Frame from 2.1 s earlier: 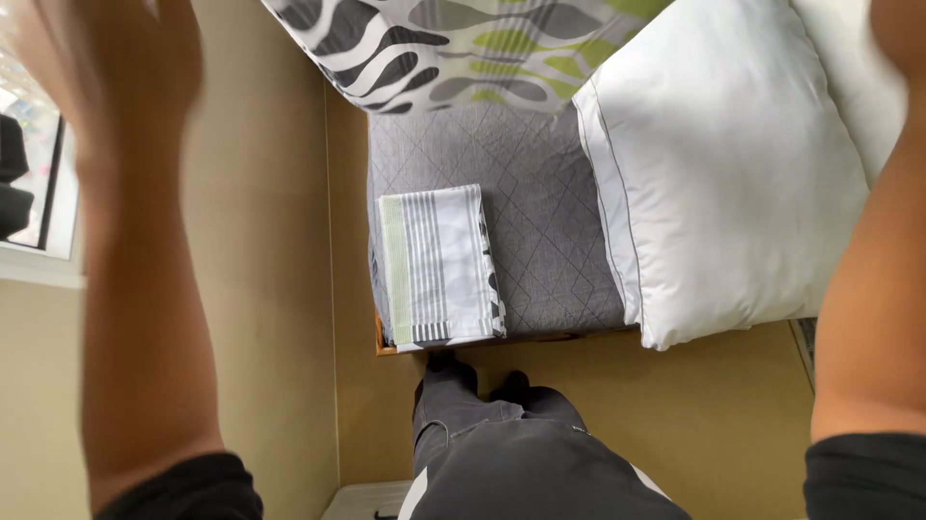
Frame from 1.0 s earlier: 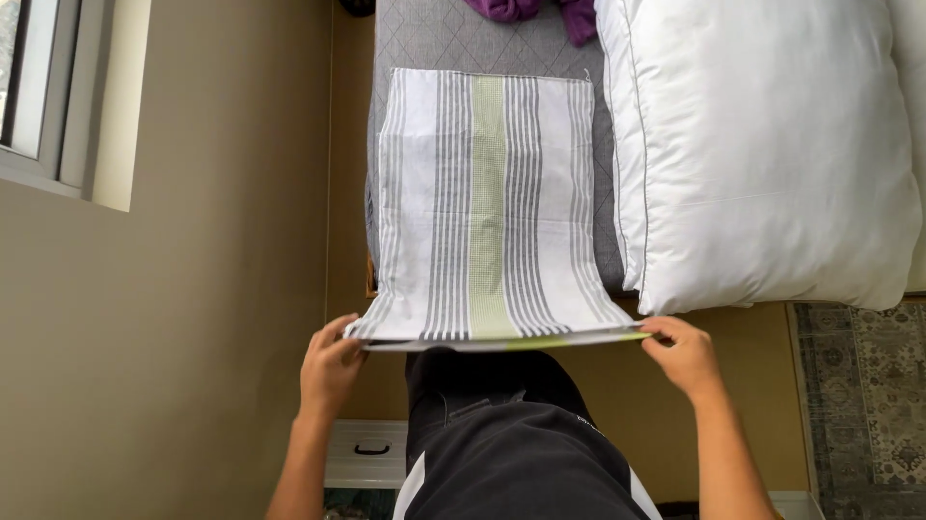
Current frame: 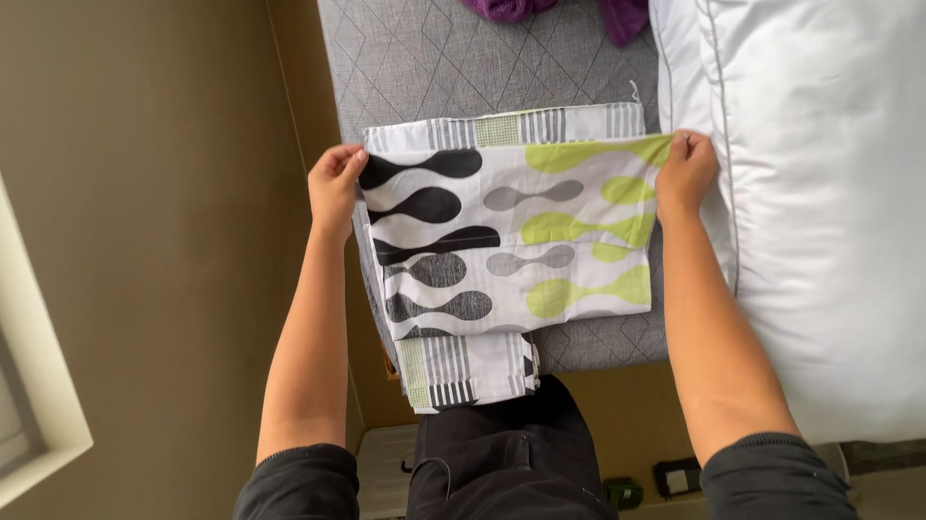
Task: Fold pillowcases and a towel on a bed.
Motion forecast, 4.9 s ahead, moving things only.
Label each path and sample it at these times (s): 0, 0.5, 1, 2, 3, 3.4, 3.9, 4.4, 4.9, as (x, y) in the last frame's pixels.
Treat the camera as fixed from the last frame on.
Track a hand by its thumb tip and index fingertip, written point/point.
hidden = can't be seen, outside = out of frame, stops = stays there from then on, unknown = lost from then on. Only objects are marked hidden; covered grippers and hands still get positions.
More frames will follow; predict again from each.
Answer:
white pillowcase with green, grey and black blobs: (509, 231) (509, 190) (507, 214) (481, 327) (511, 288) (505, 275) (509, 272) (501, 285) (504, 265)
left hand: (361, 153)/(361, 148) (378, 111)/(378, 111) (381, 138)/(368, 140) (371, 437)/(373, 431) (391, 237)/(370, 217) (366, 229)/(368, 233) (500, 228)/(496, 202) (463, 216)/(460, 216) (504, 199)/(497, 199)
right hand: (680, 137)/(676, 137) (638, 80)/(638, 79) (607, 127)/(618, 115) (630, 378)/(621, 362) (609, 203)/(605, 175) (619, 177)/(619, 176) (510, 208)/(514, 191) (561, 190)/(578, 195) (529, 193)/(545, 192)

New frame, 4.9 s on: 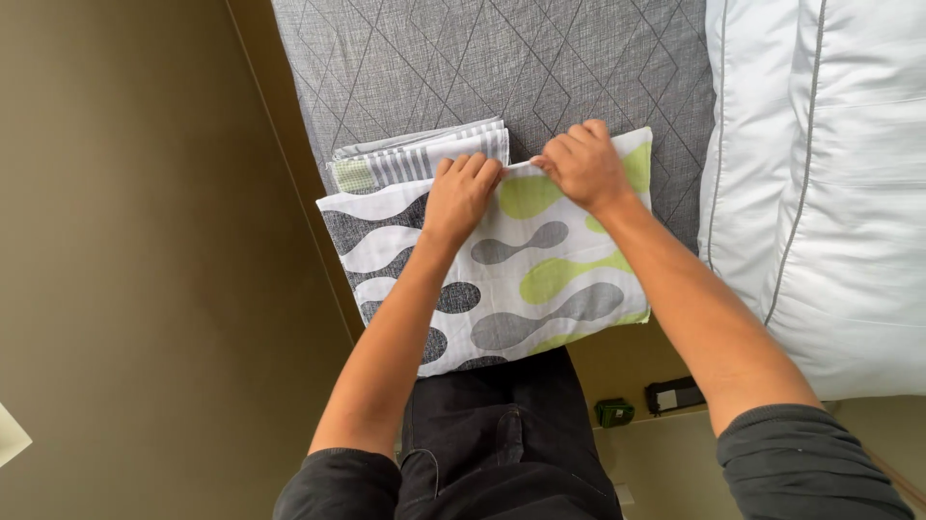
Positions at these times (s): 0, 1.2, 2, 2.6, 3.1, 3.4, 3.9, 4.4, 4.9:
white pillowcase with green, grey and black blobs: (499, 260) (495, 250) (489, 244) (485, 270) (454, 256) (478, 269) (513, 293) (520, 356) (452, 411)
left hand: (499, 171)/(490, 172) (345, 169)/(315, 178) (429, 212)/(393, 179) (461, 322)/(433, 288) (349, 416)/(306, 412) (546, 355)/(531, 327) (632, 227)/(630, 210) (568, 218)/(585, 176) (359, 317)/(359, 279)
right hand: (532, 161)/(553, 158) (640, 85)/(657, 103) (538, 172)/(553, 130) (577, 309)/(598, 278) (623, 335)/(625, 328) (624, 348)/(618, 334) (624, 403)/(632, 402) (562, 460)/(571, 466) outside

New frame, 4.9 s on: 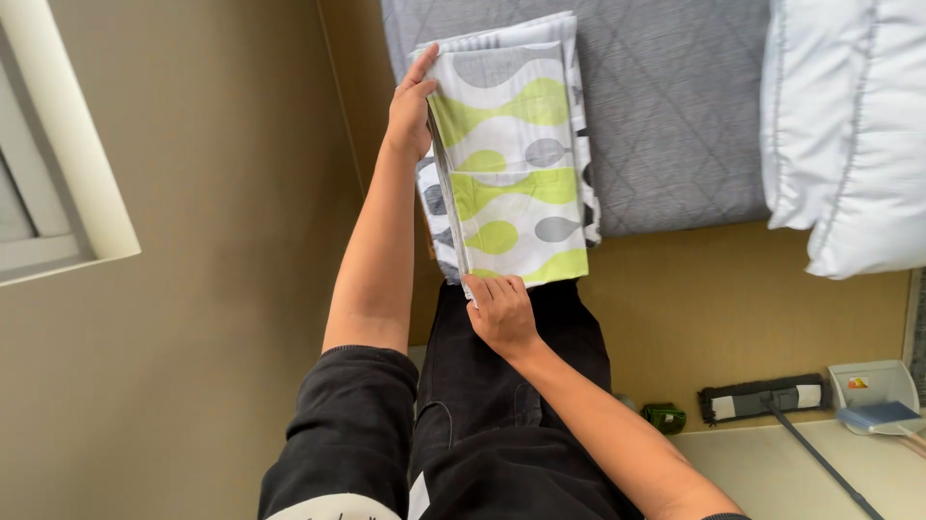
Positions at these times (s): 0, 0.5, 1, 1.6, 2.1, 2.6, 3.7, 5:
white pillowcase with green, grey and black blobs: (509, 170) (468, 194) (473, 185) (475, 208) (438, 275) (454, 411) (581, 422) (379, 502)
left hand: (432, 83)/(437, 45) (382, 129)/(384, 102) (394, 105)/(401, 111) (408, 127)/(402, 121) (367, 274)/(353, 258) (278, 465)/(259, 453) (346, 367)/(297, 335) (358, 453)/(314, 445)
right hand: (475, 298)/(468, 276) (434, 324)/(425, 304) (533, 199)/(551, 178) (506, 137)/(485, 95) (554, 238)/(558, 216) (700, 407)/(698, 372) outside (387, 481)/(375, 442)

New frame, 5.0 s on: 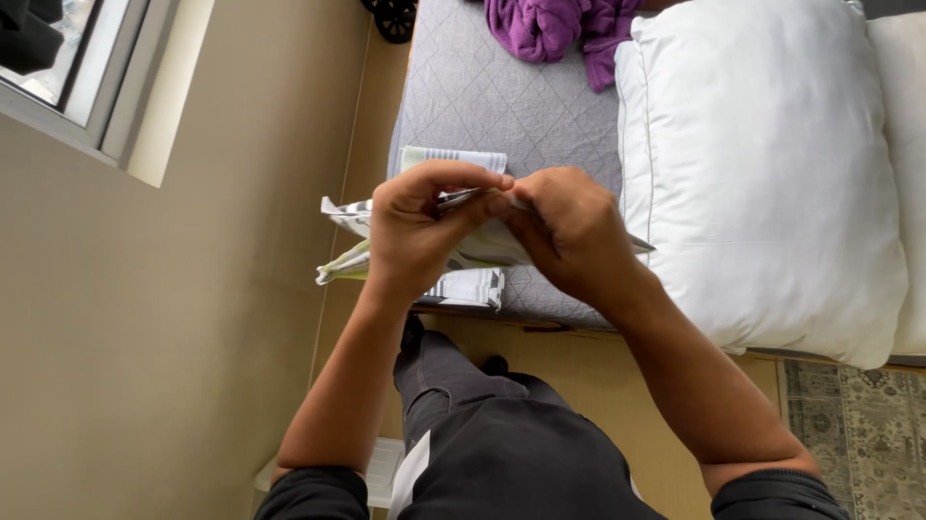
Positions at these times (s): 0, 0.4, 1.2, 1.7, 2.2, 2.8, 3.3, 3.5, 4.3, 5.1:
white pillowcase with green, grey and black blobs: (485, 243) (560, 267) (491, 308) (464, 268) (480, 256) (482, 244) (481, 251) (480, 259) (473, 256) (473, 256)
left hand: (495, 202)/(489, 177) (530, 200)/(534, 189) (357, 283)/(366, 276) (386, 219)/(395, 219) (429, 175)/(434, 182) (450, 165)/(444, 155) (478, 176)/(465, 168) (477, 182)/(464, 186) (443, 310)/(427, 283) (450, 256)/(433, 234)
right hand: (494, 232)/(505, 198) (583, 216)/(583, 205) (609, 313)/(608, 302) (543, 238)/(539, 239) (533, 187)/(533, 195) (511, 173)/(516, 159) (495, 178)/(504, 174) (496, 181)/(506, 183) (501, 319)/(516, 296) (494, 280)/(507, 257)

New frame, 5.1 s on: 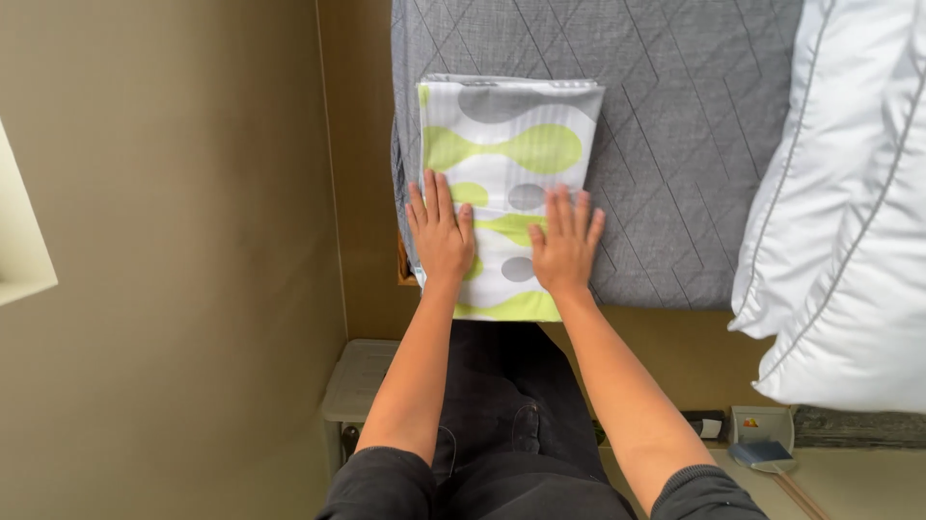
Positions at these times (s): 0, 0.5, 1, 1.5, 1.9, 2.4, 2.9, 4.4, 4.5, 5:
white pillowcase with green, grey and black blobs: (503, 202) (503, 202) (525, 174) (506, 208) (486, 253) (495, 259) (515, 262) (603, 187) (641, 192) (677, 194)
folded striped pillowcase: (509, 79) hidden hidden hidden hidden hidden (519, 156) hidden hidden hidden
left hand: (470, 204)/(443, 172) (485, 84)/(472, 50) (465, 154)/(434, 147) (459, 268)/(446, 268) (440, 323)/(438, 313) (426, 276)/(403, 263) (475, 181)/(438, 175) (683, 99)/(658, 89) (735, 104)/(713, 95) (658, 193)/(676, 157)
right hand: (530, 226)/(548, 192) (537, 106)/(552, 73) (602, 166)/(621, 155) (558, 261)/(556, 261) (539, 328)/(552, 313) (570, 280)/(588, 263) (578, 182)/(575, 183) (656, 272)/(651, 270) (690, 274)/(688, 271) (609, 285)/(647, 268)

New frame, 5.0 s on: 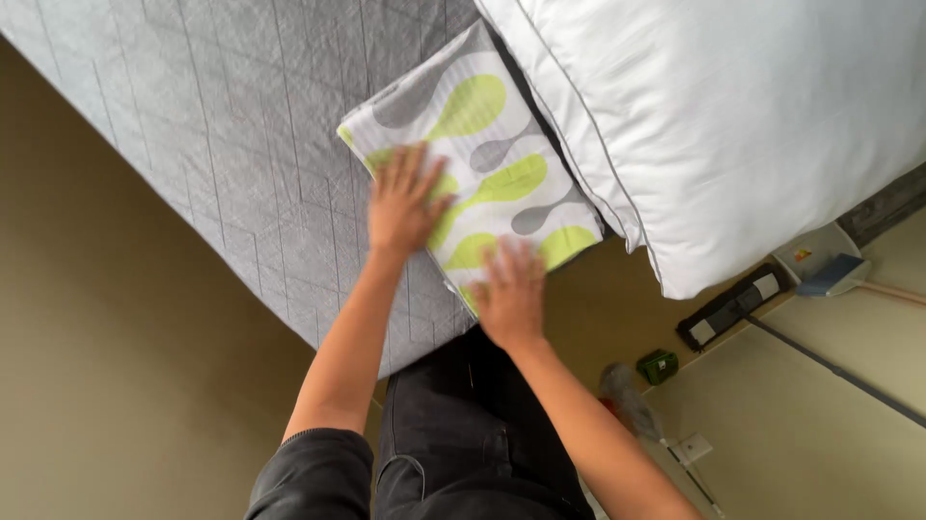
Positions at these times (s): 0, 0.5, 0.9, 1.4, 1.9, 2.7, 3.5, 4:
white pillowcase with green, grey and black blobs: (475, 170) (473, 213) stops
purple towel: hidden hidden hidden outside outside outside (166, 112) (224, 201)
left hand: (450, 191)/(441, 152) (526, 328)/(510, 290) (484, 371)/(488, 339) (468, 389)/(454, 361) outside (75, 238)/(79, 219) (34, 295)/(47, 292) (248, 413)/(238, 400)
right hand: (480, 284)/(498, 247) (524, 355)/(528, 322) (544, 344)/(544, 332) (557, 384)/(554, 364) (521, 353)/(520, 335) outside (372, 382)/(358, 342) (536, 400)/(441, 402)

